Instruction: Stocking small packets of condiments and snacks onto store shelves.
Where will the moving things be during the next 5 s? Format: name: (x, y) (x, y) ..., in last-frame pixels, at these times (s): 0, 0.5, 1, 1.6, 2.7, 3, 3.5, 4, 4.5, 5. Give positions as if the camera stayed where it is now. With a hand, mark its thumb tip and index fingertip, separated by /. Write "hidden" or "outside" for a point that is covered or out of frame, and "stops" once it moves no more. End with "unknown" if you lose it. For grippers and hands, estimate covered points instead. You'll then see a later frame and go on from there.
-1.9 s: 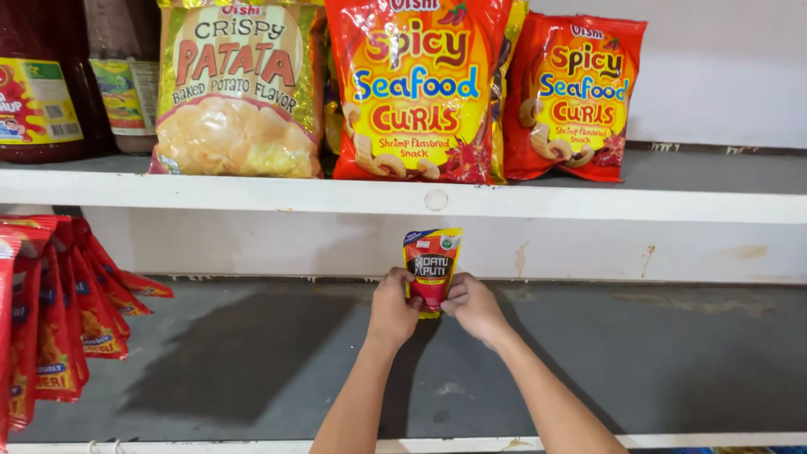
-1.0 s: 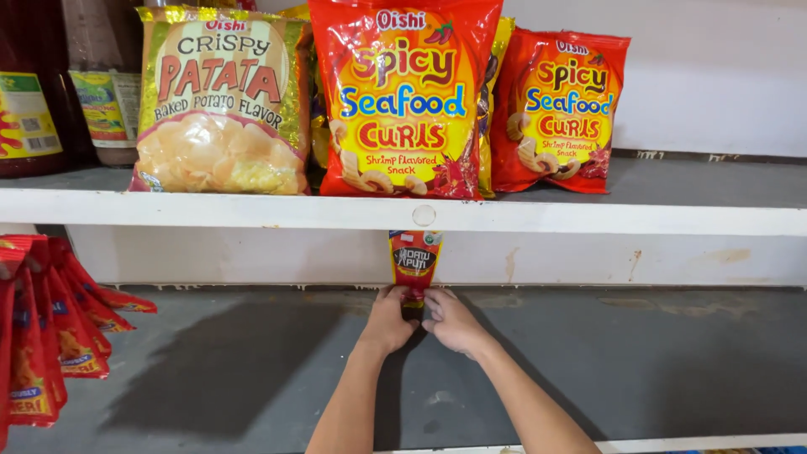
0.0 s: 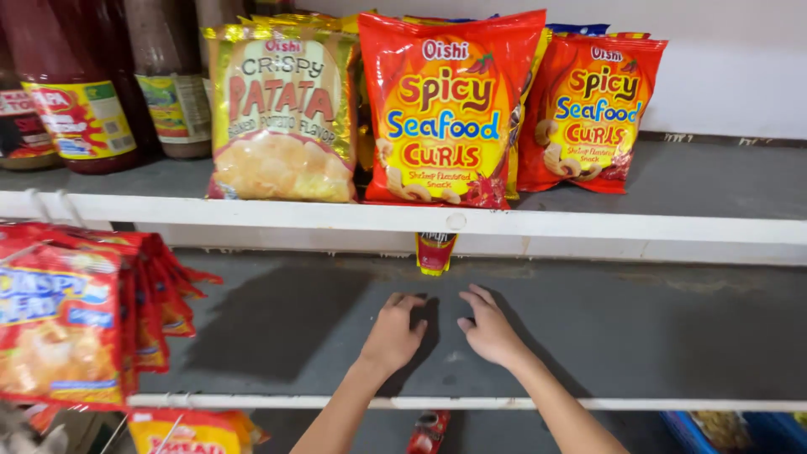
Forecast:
red and yellow Datu Puti pouch with green stripe: hidden hidden hidden hidden outside outside (418, 414) (452, 269) (444, 247) (446, 237)
left hand: (423, 322)/(421, 301) (408, 345)/(399, 344) outside outside outside outside outside/(363, 417) (437, 285)/(422, 244) (431, 282)/(398, 244) (454, 292)/(442, 266)
right hand: (463, 320)/(463, 293) (446, 341)/(457, 332) (477, 357)/(476, 355) outside outside outside (433, 410)/(437, 388) (465, 263)/(462, 261) (463, 237)/(459, 241) (454, 269)/(455, 260)

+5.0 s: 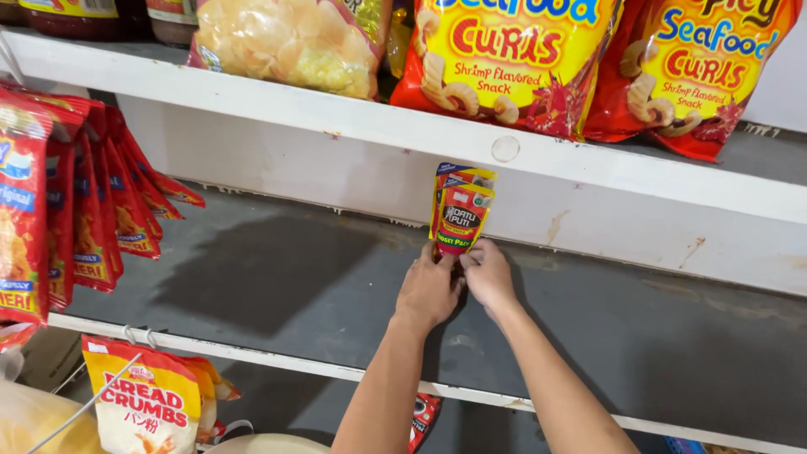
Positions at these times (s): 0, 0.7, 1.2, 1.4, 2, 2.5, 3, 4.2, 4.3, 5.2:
red and yellow Datu Puti pouch with green stripe: (460, 221) (461, 215) (460, 192) stops
red and yellow Datu Puti soy sauce pouch: hidden hidden hidden hidden outside outside outside (478, 289) (474, 284) (468, 237)
left hand: (460, 279)/(451, 250) (457, 286)/(448, 252) (370, 366)/(367, 347) outside outside outside outside (452, 316)/(447, 263) (452, 308)/(445, 258) (455, 266)/(440, 221)
right hand: (463, 256)/(465, 246) (466, 271)/(473, 239) (444, 349)/(455, 313) (399, 453)/(408, 422) outside outside outside (470, 325)/(526, 258) (469, 315)/(496, 261) (477, 261)/(482, 242)

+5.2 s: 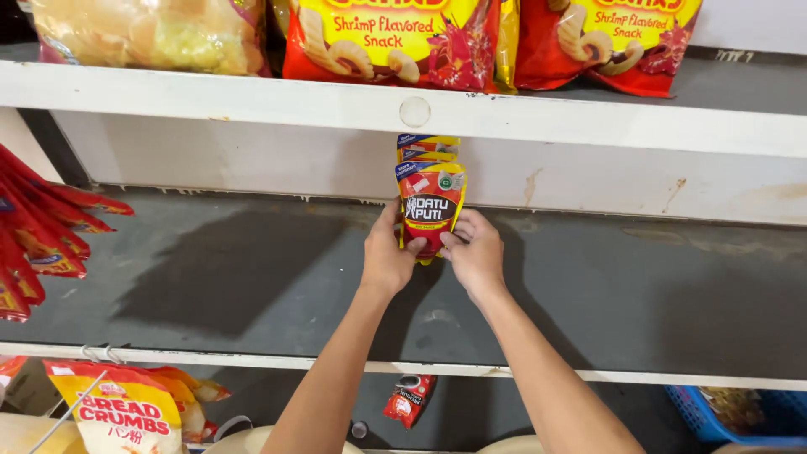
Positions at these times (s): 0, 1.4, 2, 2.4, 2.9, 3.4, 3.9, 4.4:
red and yellow Datu Puti soy sauce pouch: (429, 212) (433, 212) (437, 188) stops
left hand: (420, 242)/(399, 198) (418, 264)/(416, 250) (377, 292)/(374, 286) outside outside outside outside outside
right hand: (443, 235)/(445, 215) (437, 272)/(432, 249) (437, 304)/(433, 285) outside outside outside outside outside

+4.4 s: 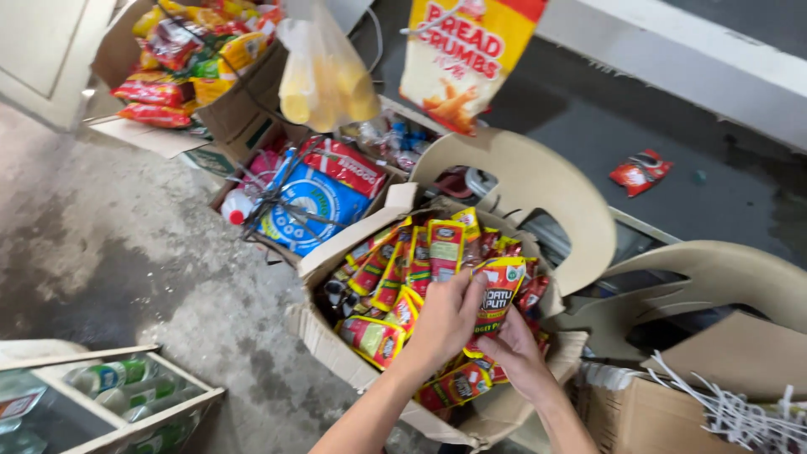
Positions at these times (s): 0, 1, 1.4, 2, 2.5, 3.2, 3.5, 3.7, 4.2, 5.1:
red and yellow Datu Puti pouch with green stripe: (494, 303) outside outside outside outside outside stops
left hand: (485, 279)/(482, 288) outside outside outside outside outside (765, 173)/(760, 165) (526, 210)/(523, 213) (383, 268)/(384, 263) (401, 275)/(391, 277)
right hand: (477, 342)/(485, 295) outside outside outside outside outside outside/(800, 157) (631, 237)/(614, 235) (437, 265)/(430, 266) (405, 303)/(405, 293)

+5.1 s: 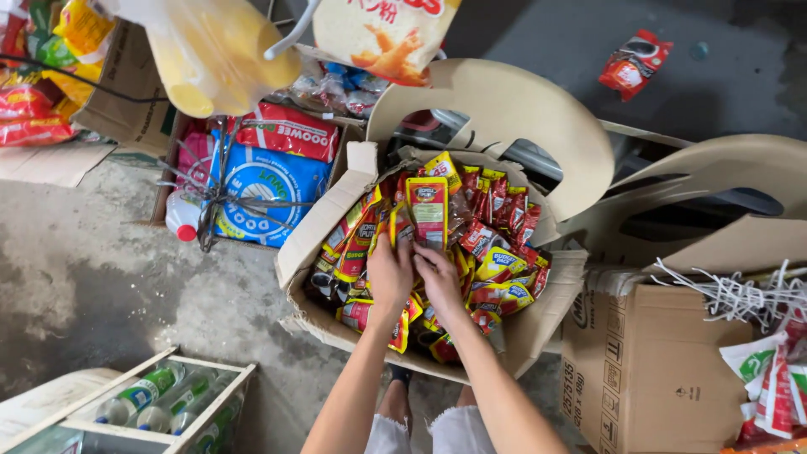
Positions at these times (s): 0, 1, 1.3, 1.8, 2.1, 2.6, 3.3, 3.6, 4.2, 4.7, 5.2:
red and yellow Datu Puti pouch with green stripe: (402, 230) (654, 217) outside outside outside outside outside stops
red and yellow Datu Puti pouch with green stripe: hidden hidden hidden hidden hidden hidden hidden hidden (415, 291) (414, 279) (442, 275)
left hand: (408, 238)/(397, 242) (629, 250)/(632, 213) (782, 152)/(769, 96) outside outside outside outside (795, 40)/outside (392, 270)/(390, 265) (414, 322)/(402, 283) (437, 302)/(423, 264)
right hand: (418, 260)/(414, 249) (646, 244)/(637, 218) outside outside outside outside outside (806, 115)/outside (458, 293)/(461, 279) (417, 285)/(425, 281) (442, 277)/(444, 286)

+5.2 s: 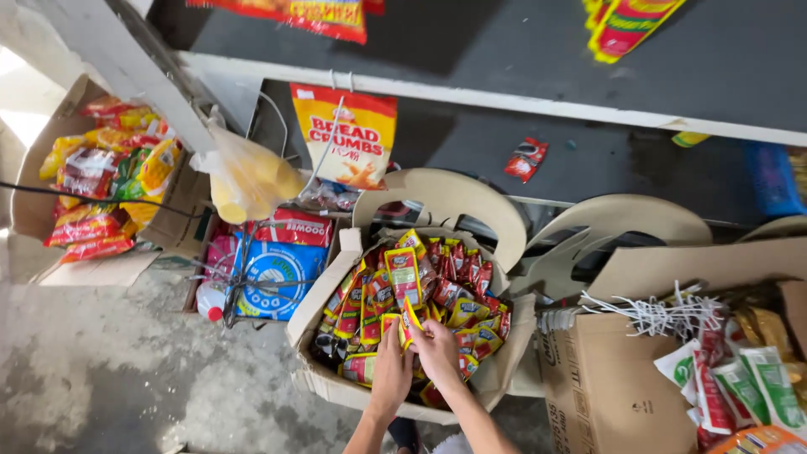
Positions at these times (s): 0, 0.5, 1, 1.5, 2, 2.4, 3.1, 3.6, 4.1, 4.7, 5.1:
red and yellow Datu Puti pouch with green stripe: (410, 325) (500, 266) (587, 184) (657, 74) (624, 47) (617, 40) (621, 58) stops
red and yellow condiment pouch: (361, 367) (361, 367) (361, 367) (361, 367) (361, 367) (361, 367) (361, 367) (361, 367) (361, 367) (379, 386) (396, 375)
left hand: (409, 350)/(394, 319) (484, 268)/(492, 264) (578, 205)/(573, 188) (652, 108)/(644, 85) (615, 72)/(615, 53) (602, 68)/(609, 35) (597, 112)/(607, 88) (426, 266)/(426, 263) (370, 369)/(370, 348) (375, 387)/(374, 365) (389, 394)/(390, 352)
right hand: (410, 328)/(414, 336) (509, 286)/(531, 258) (573, 217)/(573, 203) (651, 108)/(650, 96) (639, 65)/(635, 58) (634, 63)/(633, 50) (651, 120)/(671, 93) (486, 272)/(488, 261) (412, 358)/(415, 352) (392, 380)/(401, 384) (408, 360)/(400, 361)

